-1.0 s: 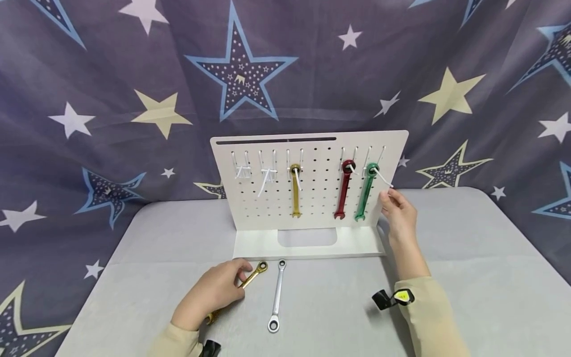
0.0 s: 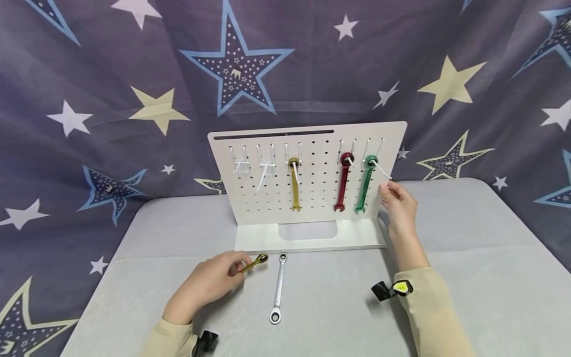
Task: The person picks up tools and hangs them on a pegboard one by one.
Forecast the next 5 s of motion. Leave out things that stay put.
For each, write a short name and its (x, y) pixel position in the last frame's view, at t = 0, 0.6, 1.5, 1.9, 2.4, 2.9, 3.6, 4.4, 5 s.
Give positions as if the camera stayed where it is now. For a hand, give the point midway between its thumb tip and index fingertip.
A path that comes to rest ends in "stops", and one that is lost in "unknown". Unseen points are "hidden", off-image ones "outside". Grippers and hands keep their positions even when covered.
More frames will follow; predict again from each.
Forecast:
gold combination wrench: (235, 275) (241, 258) (244, 232) (245, 221) (250, 218) (259, 207) (265, 196) (268, 189) (270, 188)
left hand: (243, 268) (251, 251) (246, 222) (247, 211) (252, 205) (258, 196) (265, 184) (263, 193) (261, 208)

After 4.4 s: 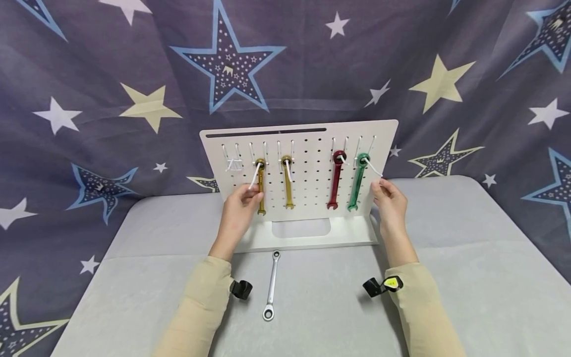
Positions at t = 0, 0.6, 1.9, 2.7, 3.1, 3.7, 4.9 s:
silver double-ring wrench: (272, 286) (272, 286) (272, 286) (264, 285) (256, 279) (255, 276) (228, 234)
left hand: (256, 191) (254, 206) (270, 257) (265, 270) (263, 270) (265, 263) (236, 217)

